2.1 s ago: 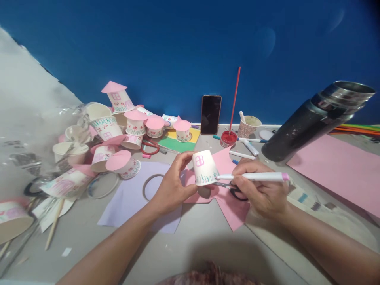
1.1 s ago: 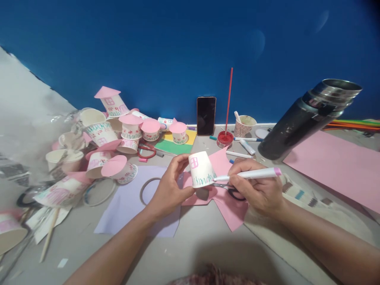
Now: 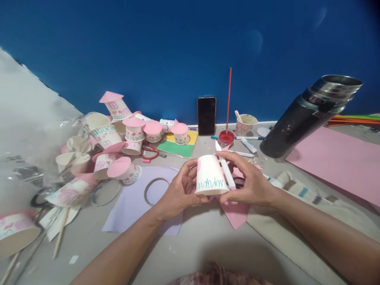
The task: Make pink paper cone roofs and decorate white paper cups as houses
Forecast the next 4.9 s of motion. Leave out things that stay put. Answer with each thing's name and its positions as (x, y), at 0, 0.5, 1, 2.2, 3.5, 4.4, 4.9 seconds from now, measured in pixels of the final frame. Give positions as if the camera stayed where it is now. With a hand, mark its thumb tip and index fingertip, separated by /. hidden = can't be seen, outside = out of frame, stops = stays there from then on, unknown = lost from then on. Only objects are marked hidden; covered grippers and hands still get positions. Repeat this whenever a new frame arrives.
white paper cup with drawn window and grass: (211, 174) (204, 174) (198, 173) (200, 174) (202, 174) stops
white marker with pink end: (225, 166) (233, 168) (243, 187) (242, 184) (243, 185) (244, 181) (247, 177)
left hand: (211, 201)/(203, 162) (205, 193)/(199, 156) (201, 190)/(196, 159) (206, 191)/(198, 162) (197, 190)/(198, 161) (198, 190)/(197, 160) (202, 188)/(196, 158)
right hand: (217, 202)/(214, 155) (221, 191)/(219, 156) (222, 188)/(221, 191) (224, 185)/(223, 192) (224, 184)/(224, 194) (227, 182)/(226, 190) (231, 178)/(230, 185)

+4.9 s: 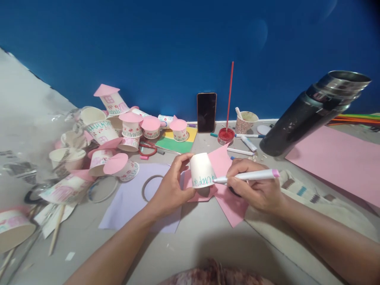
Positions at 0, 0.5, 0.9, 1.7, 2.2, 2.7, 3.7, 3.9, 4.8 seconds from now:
white marker with pink end: (248, 177) (248, 176) (248, 175) (252, 171) (250, 172) (253, 166) (251, 163) (232, 162) (252, 182)
left hand: (200, 186)/(195, 155) (200, 186)/(195, 156) (200, 187)/(195, 156) (204, 184)/(194, 155) (204, 185)/(195, 156) (203, 183)/(192, 154) (203, 184)/(192, 153) (208, 193)/(198, 157) (196, 187)/(195, 156)
right hand: (231, 177)/(229, 184) (232, 175)/(229, 182) (233, 176)/(230, 183) (235, 172)/(234, 178) (234, 173)/(233, 180) (236, 168)/(236, 175) (231, 167)/(228, 153) (216, 195)/(217, 149) (229, 185)/(223, 184)

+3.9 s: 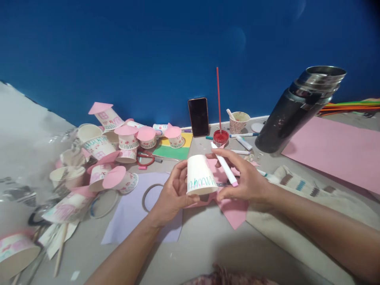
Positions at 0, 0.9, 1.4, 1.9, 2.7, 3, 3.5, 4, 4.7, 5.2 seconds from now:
white paper cup with drawn window and grass: (201, 175) (193, 177) (194, 179) (196, 179) (197, 179) (196, 178) (197, 178) (198, 175) stops
white marker with pink end: (224, 165) (243, 184) (236, 186) (235, 185) (237, 182) (241, 174) (238, 179) (241, 174) (245, 167) (241, 176)
left hand: (204, 199)/(193, 163) (193, 193)/(189, 163) (200, 197)/(192, 165) (202, 198)/(191, 165) (201, 198)/(191, 165) (198, 197)/(190, 165) (200, 197)/(191, 165) (198, 193)/(189, 163) stops
right hand: (212, 200)/(209, 153) (222, 189)/(215, 188) (217, 190)/(219, 194) (218, 187)/(219, 194) (220, 186)/(222, 193) (225, 178)/(226, 183) (222, 182)/(223, 188) (224, 177)/(226, 183) (228, 170)/(230, 177) (225, 178)/(226, 184)

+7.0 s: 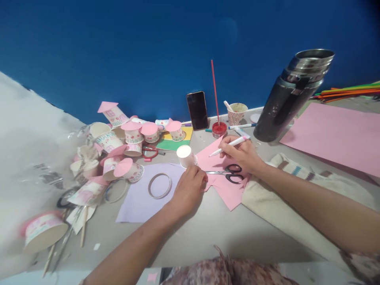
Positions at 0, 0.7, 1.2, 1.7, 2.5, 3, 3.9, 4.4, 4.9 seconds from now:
white paper cup with drawn window and grass: (186, 156) (186, 156) (186, 156) (185, 155) (177, 156) (181, 158) (190, 160) (206, 181) (210, 190)
white marker with pink end: (230, 145) (223, 157) (219, 162) (218, 137) (201, 150) (201, 150) (201, 150) (201, 150) (194, 149)
small clear marker cap: hidden (202, 175) (205, 172) (203, 139) (198, 140) stops
left hand: (203, 180)/(206, 182) (203, 172)/(203, 174) (200, 174)/(205, 179) (184, 167)/(183, 152) (178, 159)/(168, 142) unknown
right hand: (219, 145)/(222, 150) (210, 159)/(214, 163) (203, 167)/(208, 170) (223, 135)/(218, 138) (209, 161)/(208, 165) (206, 184)/(198, 149) (213, 161)/(208, 162) (213, 169)/(207, 169) unknown

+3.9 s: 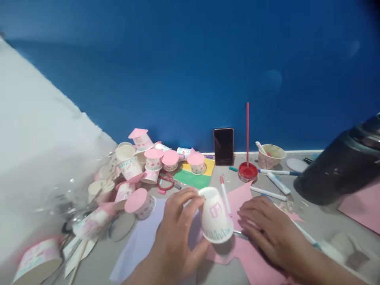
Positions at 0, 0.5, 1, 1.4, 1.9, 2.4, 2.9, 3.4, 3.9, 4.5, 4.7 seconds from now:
white paper cup with drawn window and grass: (216, 215) (238, 257) (245, 278) (229, 246) (240, 265) (206, 209) (203, 208) (202, 209) (175, 185) (189, 177) (191, 179)
white marker with pink end: (226, 197) (226, 197) (219, 196) (213, 194) (203, 199) (184, 196) stops
small clear marker cap: (222, 180) (222, 180) (207, 189) (194, 197) stops
black-handled scissors: (239, 234) (239, 234) (239, 234) (239, 234) (239, 234) (239, 234) (258, 236) (262, 225) (260, 223) stops
left hand: (201, 229)/(204, 204) outside/(222, 238) outside/(232, 252) (214, 258)/(213, 222) outside/(222, 235) (199, 224)/(193, 200) (200, 222)/(188, 195) (200, 219)/(188, 195) (180, 196)/(165, 179) (185, 186)/(187, 170) (193, 194)/(195, 179)
right hand: (245, 223)/(238, 223) (244, 233)/(235, 229) unknown

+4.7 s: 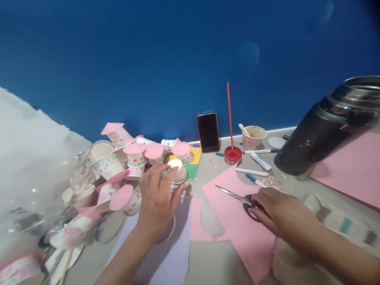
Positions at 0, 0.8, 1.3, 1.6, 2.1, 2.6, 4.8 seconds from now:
black-handled scissors: (245, 200) (266, 175) (263, 180) (252, 190) (261, 184) (265, 190) (260, 206)
pink paper sheet with curved cutouts: (239, 215) (239, 213) (235, 220) (233, 220) (230, 215) (229, 237) (214, 231)
pink paper offcut scrap: (197, 226) hidden hidden hidden (246, 279) (184, 247) outside
left hand: (180, 184)/(180, 169) (235, 250)/(231, 228) (239, 253)/(235, 229) (238, 250)/(235, 252) (246, 272)/(237, 261) (168, 240)/(175, 241) (221, 278)/(214, 240)
right hand: (254, 205)/(257, 208) (260, 188)/(255, 180) (262, 188)/(259, 183) (262, 194)/(259, 188) (265, 184)/(268, 182) (266, 186)/(269, 182) (260, 198)/(259, 197)

